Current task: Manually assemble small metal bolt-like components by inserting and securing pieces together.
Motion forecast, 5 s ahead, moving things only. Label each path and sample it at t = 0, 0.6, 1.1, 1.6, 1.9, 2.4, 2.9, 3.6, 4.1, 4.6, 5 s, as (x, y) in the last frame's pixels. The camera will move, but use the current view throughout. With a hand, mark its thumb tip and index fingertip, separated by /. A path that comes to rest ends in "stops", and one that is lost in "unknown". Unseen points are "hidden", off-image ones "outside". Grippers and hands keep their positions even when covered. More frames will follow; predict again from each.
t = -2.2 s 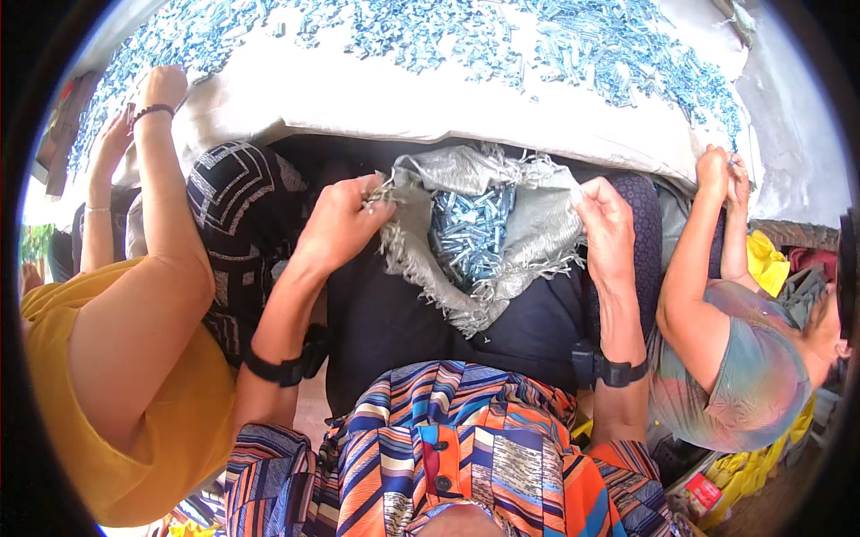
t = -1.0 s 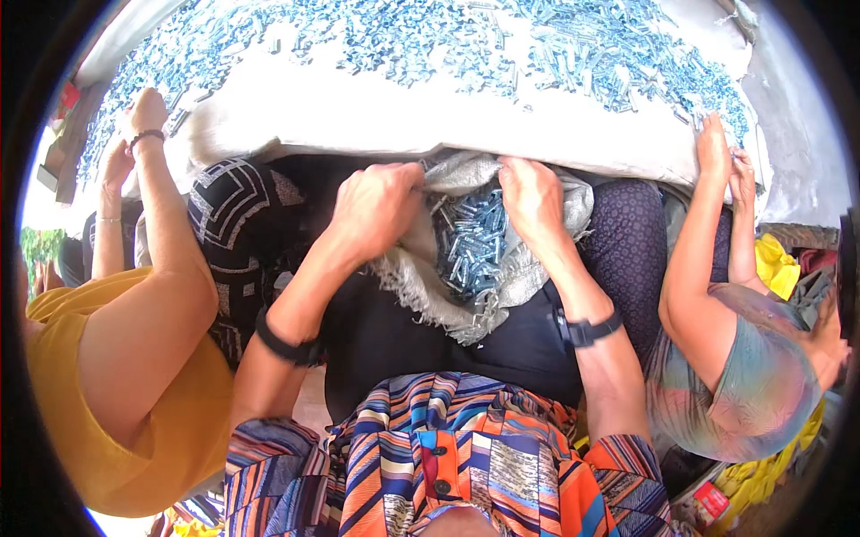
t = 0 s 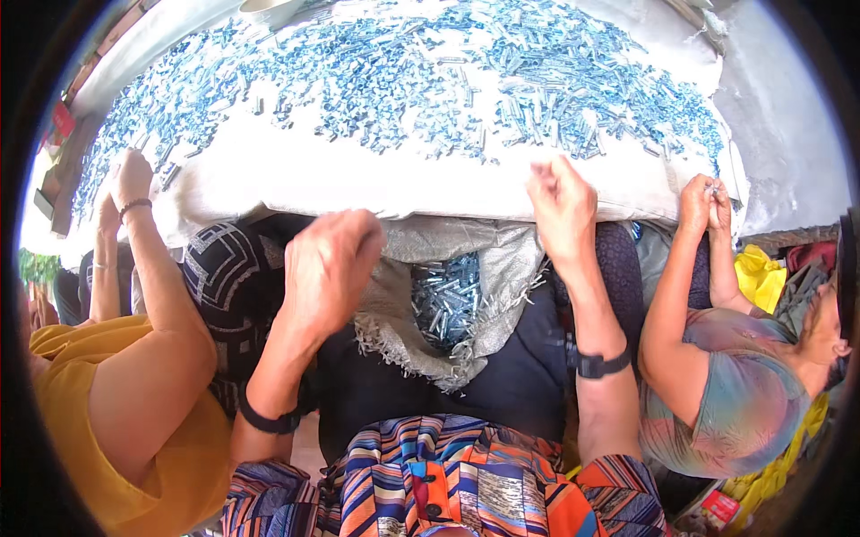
metal anchor sleeve: hidden (537, 152) (480, 214) (476, 256) (469, 277) hidden hidden hidden hidden hidden hidden
small metal cone nut: hidden hidden (462, 213) (465, 256) (456, 281) hidden hidden hidden hidden hidden hidden
metal anchor sleeve: hidden hidden hidden hidden hidden (510, 134) (512, 172) (483, 240) (464, 278) hidden hidden
small metal cone nut: hidden hidden hidden hidden hidden (422, 154) (443, 177) (472, 239) (455, 278) hidden hidden
left hand: (375, 246)/(372, 230) (411, 157)/(413, 147) (457, 215)/(462, 208) (462, 251)/(457, 251) (461, 286)/(455, 272) (432, 163)/(421, 150) (435, 177)/(437, 169) (468, 235)/(464, 235) (453, 276)/(444, 265) (405, 164)/(404, 155) (428, 154)/(428, 144)
right hand: (528, 177)/(535, 165) (535, 155)/(531, 150) (505, 213)/(496, 215) (500, 249)/(482, 249) (487, 264)/(472, 270) (523, 140)/(512, 127) (512, 180)/(510, 176) (493, 248)/(491, 241) (480, 275)/(477, 268) (528, 122)/(527, 106) (527, 129)/(524, 102)

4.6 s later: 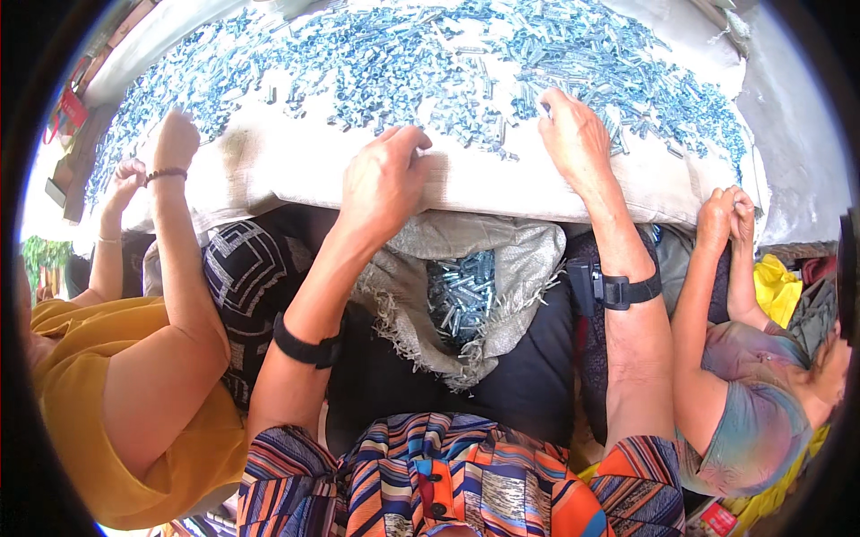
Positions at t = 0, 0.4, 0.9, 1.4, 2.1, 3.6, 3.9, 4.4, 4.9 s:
metal anchor sleeve: hidden (546, 119) (527, 179) (501, 211) (473, 265) hidden hidden hidden hidden
small metal cone nut: hidden hidden (464, 162) (484, 211) (460, 269) hidden hidden hidden hidden
metal anchor sleeve: hidden hidden hidden hidden hidden (514, 176) (504, 195) (492, 258) (480, 249)
small metal cone nut: hidden hidden hidden hidden hidden (483, 175) (492, 196) (489, 263) hidden
left hand: (422, 158)/(421, 148) (445, 147)/(446, 137) (461, 160)/(456, 156) (474, 208)/(475, 208) (458, 263)/(455, 254) (475, 174)/(476, 171) (482, 197)/(485, 190) (488, 264)/(488, 255) (474, 222)/(468, 215)
right hand: (549, 118)/(548, 101) (548, 125)/(545, 97) (552, 171)/(550, 172) (530, 204)/(521, 204) (505, 238)/(493, 252) (540, 171)/(533, 168) (532, 194)/(525, 192) (518, 242)/(511, 254) (553, 168)/(557, 169)

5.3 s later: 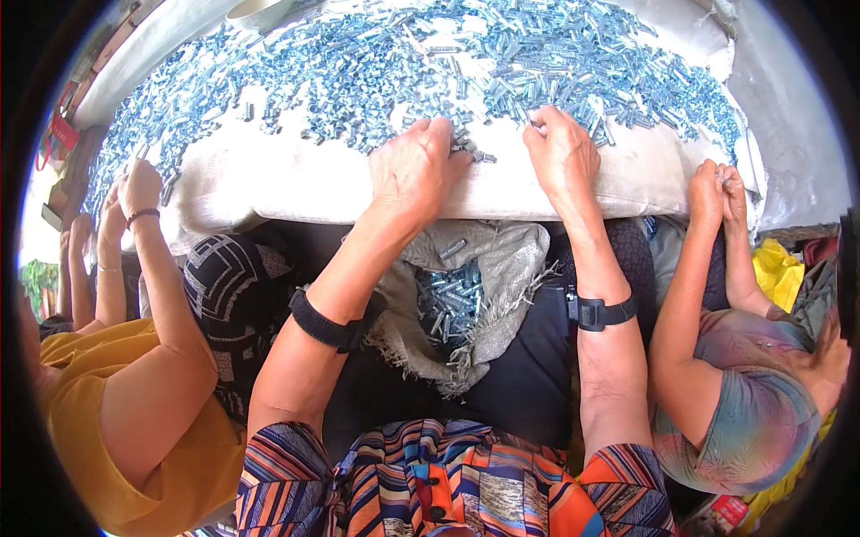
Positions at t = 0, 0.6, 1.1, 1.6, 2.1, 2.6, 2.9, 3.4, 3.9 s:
metal anchor sleeve: (535, 124) (500, 192) (475, 223) (470, 238) (461, 280) hidden hidden hidden hidden
small metal cone nut: hidden (450, 190) (455, 222) (453, 236) (448, 282) hidden hidden hidden hidden
metal anchor sleeve: hidden (542, 144) hidden hidden hidden (564, 137) (555, 127) (501, 197) (481, 240)
small metal cone nut: hidden hidden hidden hidden hidden hidden (482, 149) (468, 195) (467, 238)
left hand: (462, 156)/(441, 147) (442, 194)/(453, 187) (435, 225)/(448, 217) (437, 231)/(445, 234) (441, 278)/(456, 270) (457, 175)/(454, 166) (470, 155)/(473, 144) (452, 190)/(461, 186) (455, 239)/(459, 233)
right hand: (532, 132)/(540, 125) (525, 194)/(519, 191) (505, 224)/(497, 219) (502, 237)/(494, 236) (486, 270)/(476, 275) (566, 143)/(567, 134) (556, 136)/(560, 128) (526, 197)/(520, 198) (508, 235)/(498, 237)

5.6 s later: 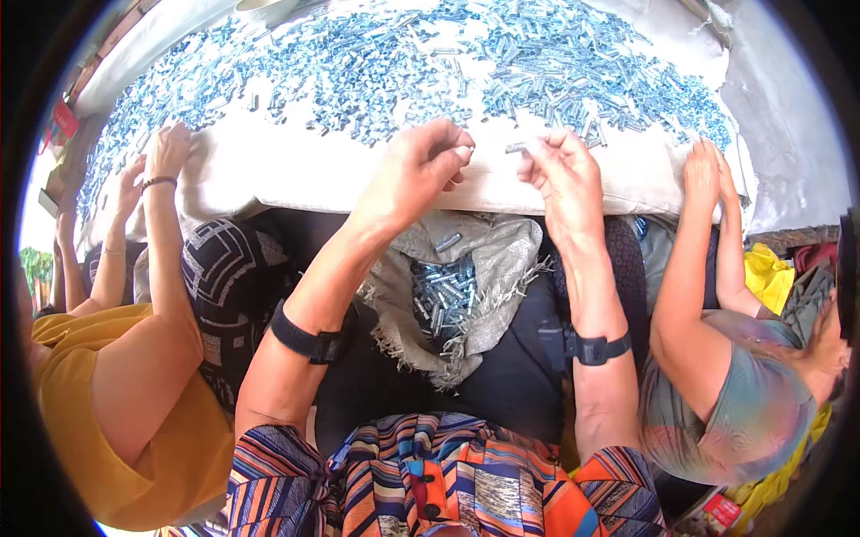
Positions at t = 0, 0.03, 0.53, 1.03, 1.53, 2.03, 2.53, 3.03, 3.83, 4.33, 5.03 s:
metal anchor sleeve: (516, 148) (513, 154) (473, 182) (470, 198) (447, 250) hidden hidden hidden hidden hidden hidden
small metal cone nut: (470, 149) (469, 153) (459, 180) (456, 196) hidden hidden hidden hidden hidden hidden hidden
metal anchor sleeve: hidden hidden hidden hidden hidden hidden (548, 100) (498, 175) (458, 243) hidden hidden
small metal cone nut: hidden hidden hidden hidden hidden hidden hidden (464, 175) (450, 245) hidden hidden
left hand: (467, 153)/(470, 152) (463, 156)/(468, 156) (453, 179)/(460, 173) (446, 185)/(444, 193) (434, 241)/(432, 244) (426, 210)/(419, 206) (462, 138)/(460, 131) (455, 175)/(453, 169) (448, 243)/(454, 235) (456, 266)/(442, 265) (453, 129)/(435, 119)
right hand: (537, 140)/(534, 136) (533, 147)/(527, 145) (501, 179)/(496, 179) (494, 198)/(492, 198) (460, 251)/(457, 260) (532, 96)/(537, 84) (530, 107)/(541, 91) (524, 166)/(515, 163) (481, 223)/(472, 236) (519, 107)/(525, 109) (514, 98)/(514, 81)

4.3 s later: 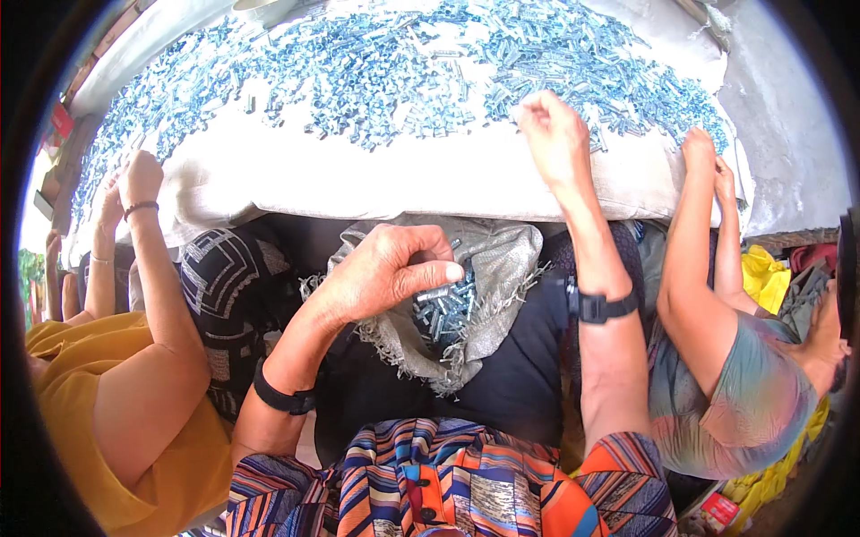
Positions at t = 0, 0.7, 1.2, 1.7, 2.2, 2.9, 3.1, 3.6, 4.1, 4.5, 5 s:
metal anchor sleeve: hidden (513, 113) (499, 165) (469, 195) (460, 229) hidden hidden hidden hidden hidden hidden
small metal cone nut: hidden hidden hidden (455, 191) (452, 228) hidden hidden hidden hidden hidden hidden
metal anchor sleeve: hidden hidden hidden hidden hidden hidden (495, 87) (487, 166) (457, 220) (459, 227) (447, 315)
small metal cone nut: hidden hidden hidden hidden hidden (421, 150) (423, 138) (438, 185) (442, 220) (447, 229) (438, 321)
left hand: (457, 275)/(443, 273) (452, 135)/(434, 125) (427, 137)/(421, 131) (439, 185)/(447, 185) (440, 215)/(451, 220) (419, 160)/(419, 145) (421, 147)/(419, 135) (432, 188)/(437, 181) (431, 227)/(433, 216) (441, 240)/(440, 230) (438, 336)/(436, 312)
right hand: (519, 112)/(525, 115) (514, 104)/(513, 86) (523, 162)/(517, 161) (494, 195)/(490, 191) (488, 226)/(481, 230) (503, 92)/(507, 84) (494, 94)/(496, 79) (508, 151)/(501, 152) (487, 209)/(482, 209) (487, 218)/(483, 222) (457, 296)/(460, 304)

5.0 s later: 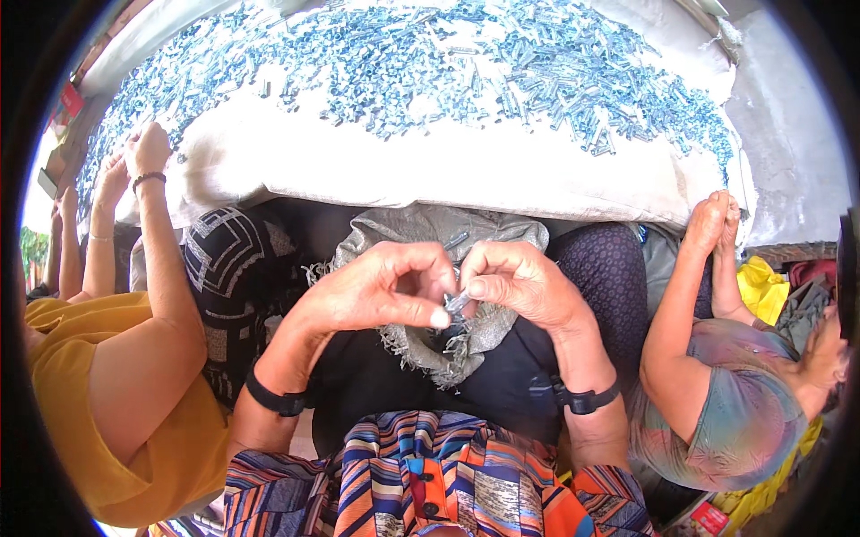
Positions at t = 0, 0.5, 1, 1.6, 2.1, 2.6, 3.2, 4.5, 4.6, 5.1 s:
metal anchor sleeve: hidden (521, 93) (529, 117) (493, 168) (480, 193) (481, 205) (473, 267) hidden hidden hidden
small metal cone nut: hidden hidden hidden (478, 166) (466, 189) (467, 198) (464, 267) hidden hidden hidden
metal anchor sleeve: hidden hidden hidden hidden hidden hidden hidden (491, 161) (491, 166) (486, 187)
small metal cone nut: hidden hidden hidden hidden hidden hidden hidden (451, 159) (455, 163) (473, 184)
left hand: (447, 323)/(446, 299) (440, 137)/(439, 125) (458, 120)/(458, 114) (466, 164)/(469, 164) (447, 181)/(456, 182) (451, 190)/(457, 193) (462, 264)/(462, 255) (444, 155)/(451, 152) (449, 160)/(458, 158) (461, 180)/(462, 179)
right hand: (469, 283)/(470, 293) (522, 99)/(519, 87) (535, 101)/(536, 93) (517, 165)/(513, 164) (506, 196)/(506, 192) (502, 212)/(505, 208) (491, 265)/(483, 265) (514, 153)/(508, 150) (515, 161)/(509, 158) (513, 184)/(508, 181)

